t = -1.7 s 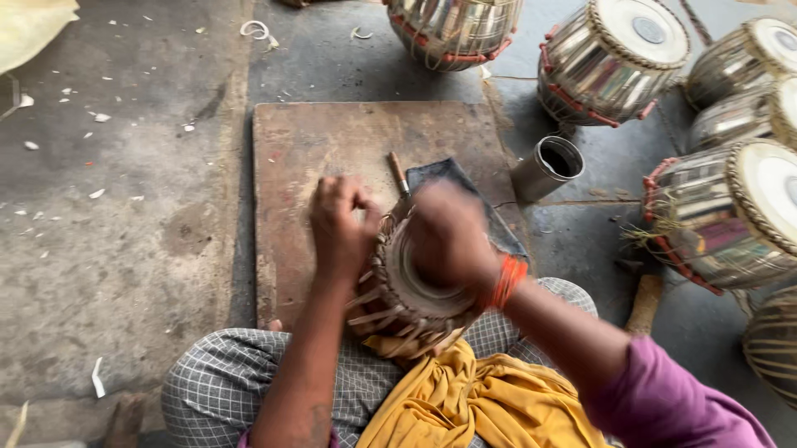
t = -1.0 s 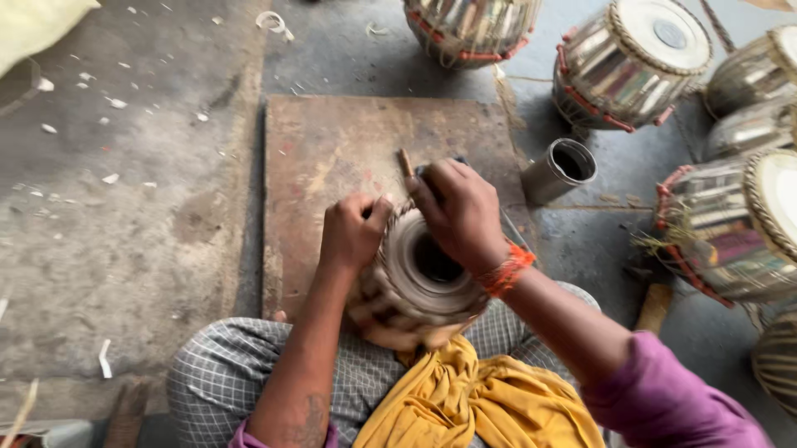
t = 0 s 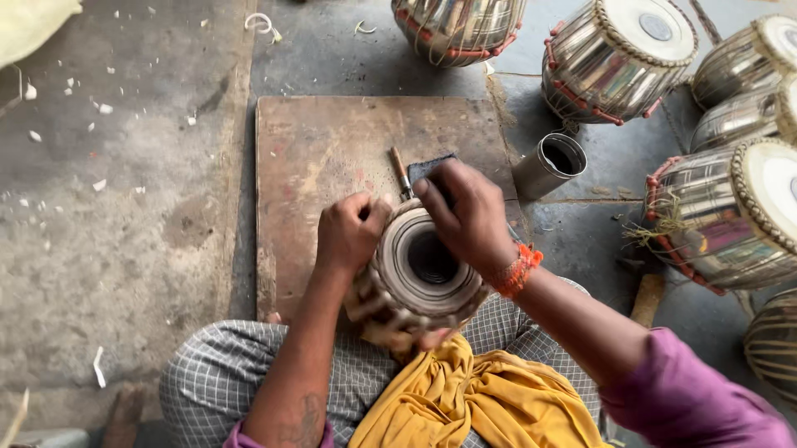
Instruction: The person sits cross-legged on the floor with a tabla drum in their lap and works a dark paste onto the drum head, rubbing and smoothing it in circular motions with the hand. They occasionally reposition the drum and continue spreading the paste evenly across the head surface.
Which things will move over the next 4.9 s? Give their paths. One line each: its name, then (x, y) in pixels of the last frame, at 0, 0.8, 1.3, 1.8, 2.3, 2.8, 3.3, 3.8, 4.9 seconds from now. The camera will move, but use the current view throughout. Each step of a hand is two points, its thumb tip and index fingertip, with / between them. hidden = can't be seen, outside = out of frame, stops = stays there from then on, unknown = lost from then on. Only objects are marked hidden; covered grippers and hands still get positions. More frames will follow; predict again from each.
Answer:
left hand: (389, 200)/(373, 210) (406, 221)/(408, 202) (400, 210)/(388, 209) (406, 216)/(405, 211) (409, 213)/(411, 206) (396, 208)/(387, 203) (394, 197)/(394, 197) (390, 193)/(404, 201) (405, 211)/(393, 184)
right hand: (426, 229)/(428, 211) (389, 313)/(398, 290) (405, 264)/(425, 252) (401, 294)/(404, 277) (423, 239)/(423, 223) (393, 295)/(384, 273) (390, 251)/(391, 228) (380, 302)/(368, 277) (407, 314)/(395, 283)

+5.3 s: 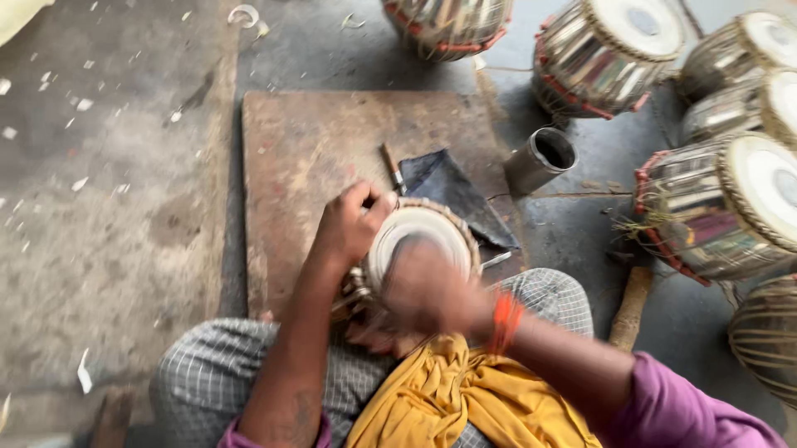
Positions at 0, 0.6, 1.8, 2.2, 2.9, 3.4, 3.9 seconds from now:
small wooden tabla drum with leather lacing: (408, 271) (409, 268) (401, 285) (402, 275) (402, 270) (401, 264) (393, 281)
left hand: (388, 198)/(378, 203) (396, 206)/(391, 205) (397, 208)/(399, 198) (386, 202)/(360, 213) (382, 201)/(362, 207) (387, 198)/(382, 197) (387, 203)/(388, 196)
right hand: (393, 287)/(388, 257) (402, 307)/(387, 277) (400, 264)/(408, 245) (405, 271)/(403, 246) (403, 276)/(403, 256) (385, 299)/(384, 273) (399, 265)/(386, 241)

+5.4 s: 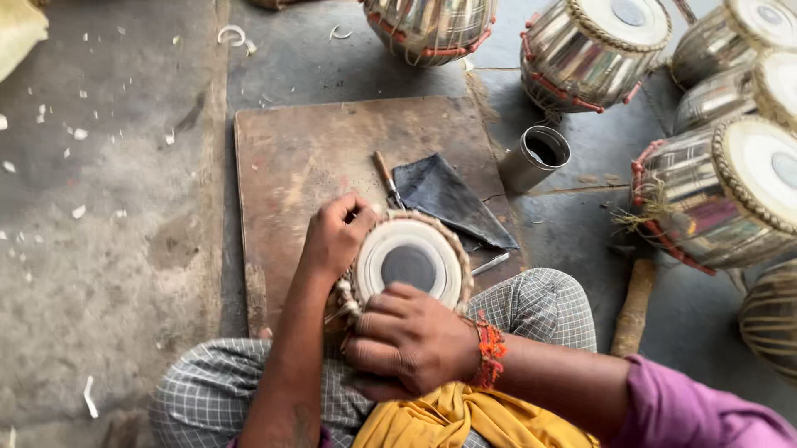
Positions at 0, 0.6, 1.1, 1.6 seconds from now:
left hand: (373, 210)/(371, 214) (393, 217)/(393, 211) (398, 216)/(396, 202) (378, 205)/(359, 215)
right hand: (400, 299)/(389, 288) (407, 308)/(401, 294) (374, 321)/(359, 293) (394, 283)/(399, 268)

